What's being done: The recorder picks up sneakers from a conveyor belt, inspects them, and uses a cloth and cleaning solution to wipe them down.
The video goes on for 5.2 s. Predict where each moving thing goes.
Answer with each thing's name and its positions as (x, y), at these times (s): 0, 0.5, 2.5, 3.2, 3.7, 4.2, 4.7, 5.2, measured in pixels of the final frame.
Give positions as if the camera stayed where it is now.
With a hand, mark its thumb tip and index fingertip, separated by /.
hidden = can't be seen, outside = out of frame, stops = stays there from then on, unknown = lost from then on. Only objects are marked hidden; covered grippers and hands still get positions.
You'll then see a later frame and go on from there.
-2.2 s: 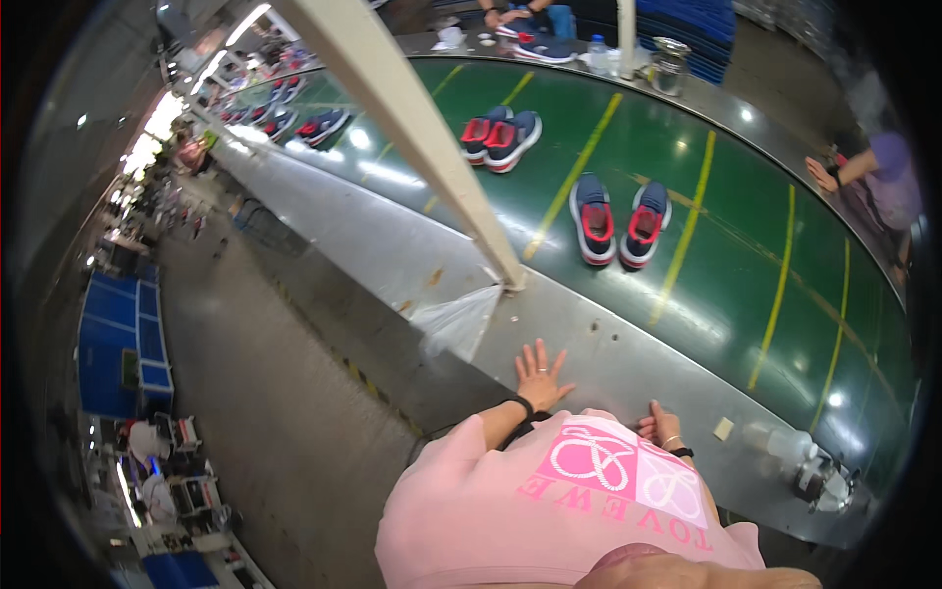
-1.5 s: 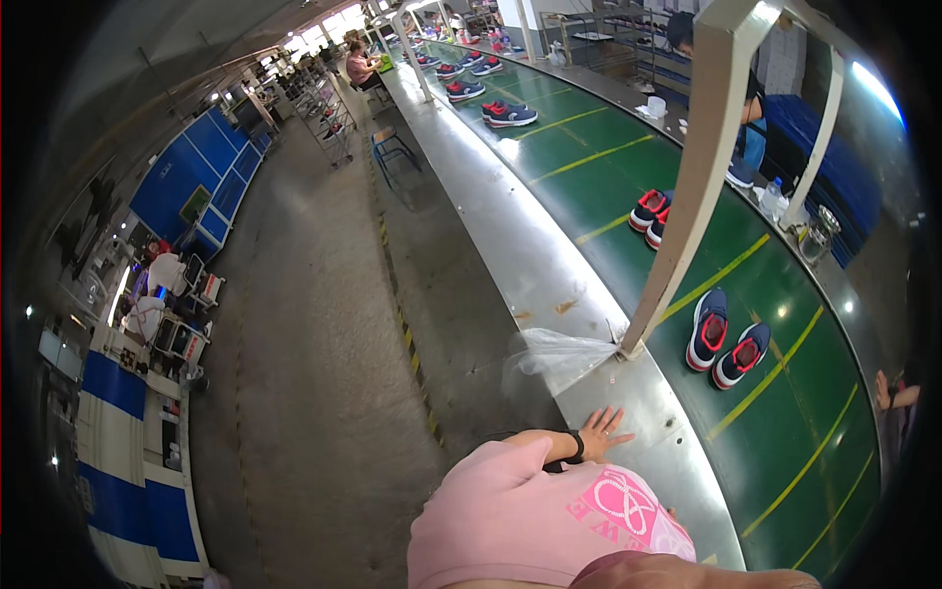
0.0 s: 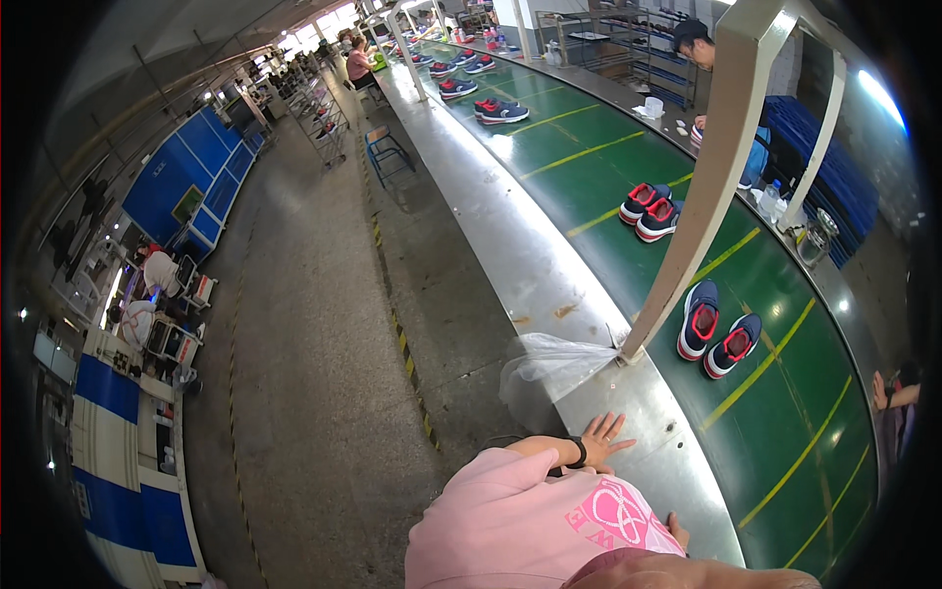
right hand: (675, 511)/(661, 530) (675, 510)/(661, 528) (657, 501)/(641, 514) stops

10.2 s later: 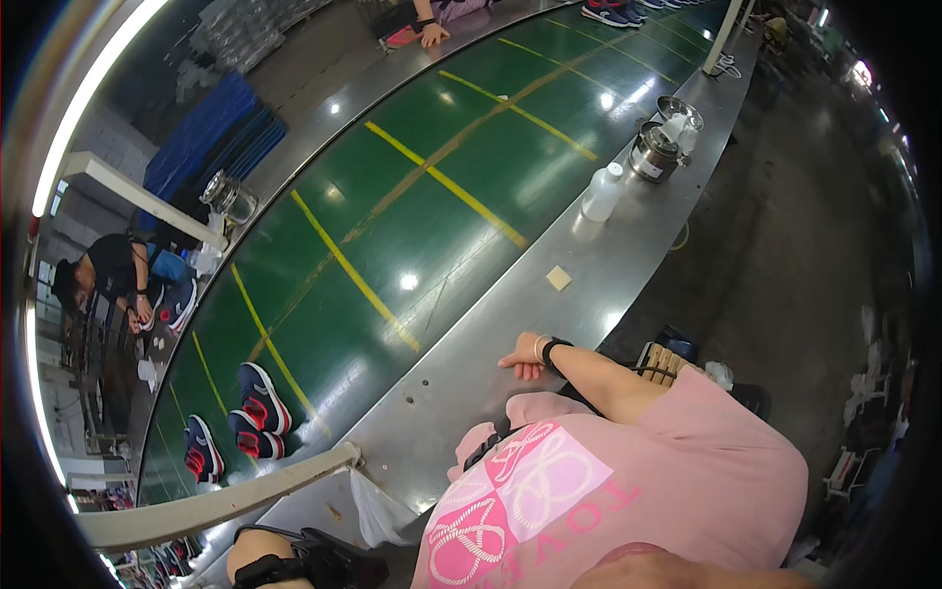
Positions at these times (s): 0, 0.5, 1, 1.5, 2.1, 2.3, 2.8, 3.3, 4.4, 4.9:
right hand: (500, 364)/(520, 374) (505, 361)/(526, 370) (510, 348)/(531, 358) (507, 344)/(529, 351) stops

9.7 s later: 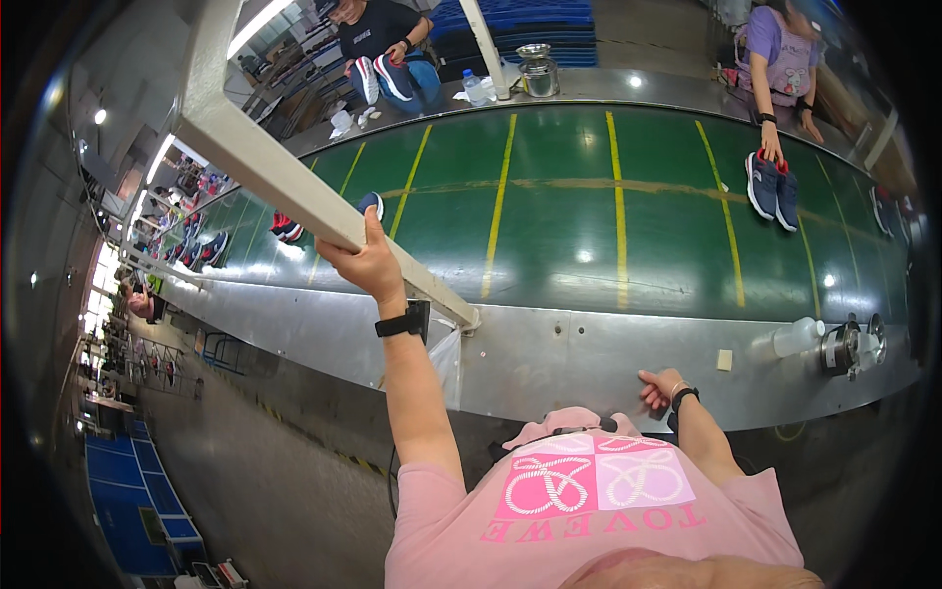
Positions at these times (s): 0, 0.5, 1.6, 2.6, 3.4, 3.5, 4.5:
navy sneaker with red lining and white sole: (761, 184) (761, 184) (761, 184) (761, 184) (750, 174) (752, 174) (686, 339)
navy sneaker with red lining and white sole: (784, 194) (784, 194) (784, 194) (784, 194) (775, 190) (776, 189) (627, 329)
left hand: (372, 208)/(328, 219) (371, 211)/(330, 222) (365, 208)/(335, 226) (351, 224)/(334, 233) (328, 286)/(310, 292) (331, 282)/(312, 288) (410, 227)/(372, 243)
right hand: (642, 373)/(646, 395) (641, 373)/(645, 395) (639, 374)/(643, 396) (644, 375)/(643, 397) (735, 185)/(753, 173) (737, 186)/(755, 175) (674, 372)/(664, 373)

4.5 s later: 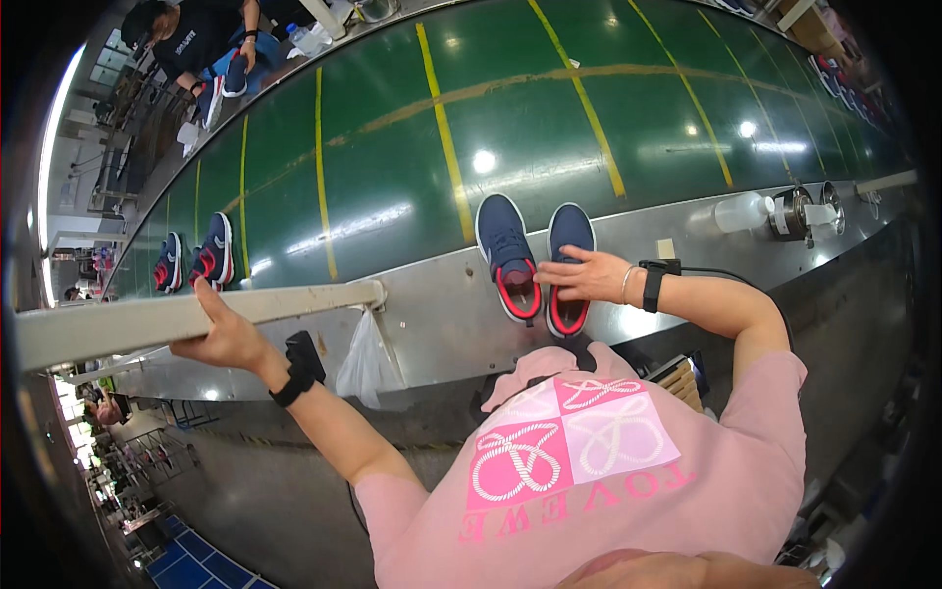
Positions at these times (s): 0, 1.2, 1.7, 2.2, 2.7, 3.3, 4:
navy sneaker with red lining and white sole: (570, 265) (608, 267) (610, 263) (612, 258) (620, 263) (623, 258) (644, 241)
navy sneaker with red lining and white sole: (508, 256) (530, 262) (529, 259) (535, 257) (544, 259) (537, 258) (534, 240)
left hand: (198, 279)/(180, 310) (512, 300)/(509, 275) (515, 306)/(515, 276) (520, 303)/(521, 275) (522, 306)/(528, 282) (516, 303)/(522, 280) (517, 290)/(500, 250)
right hand: (580, 290)/(567, 293) (615, 280)/(595, 273) unknown

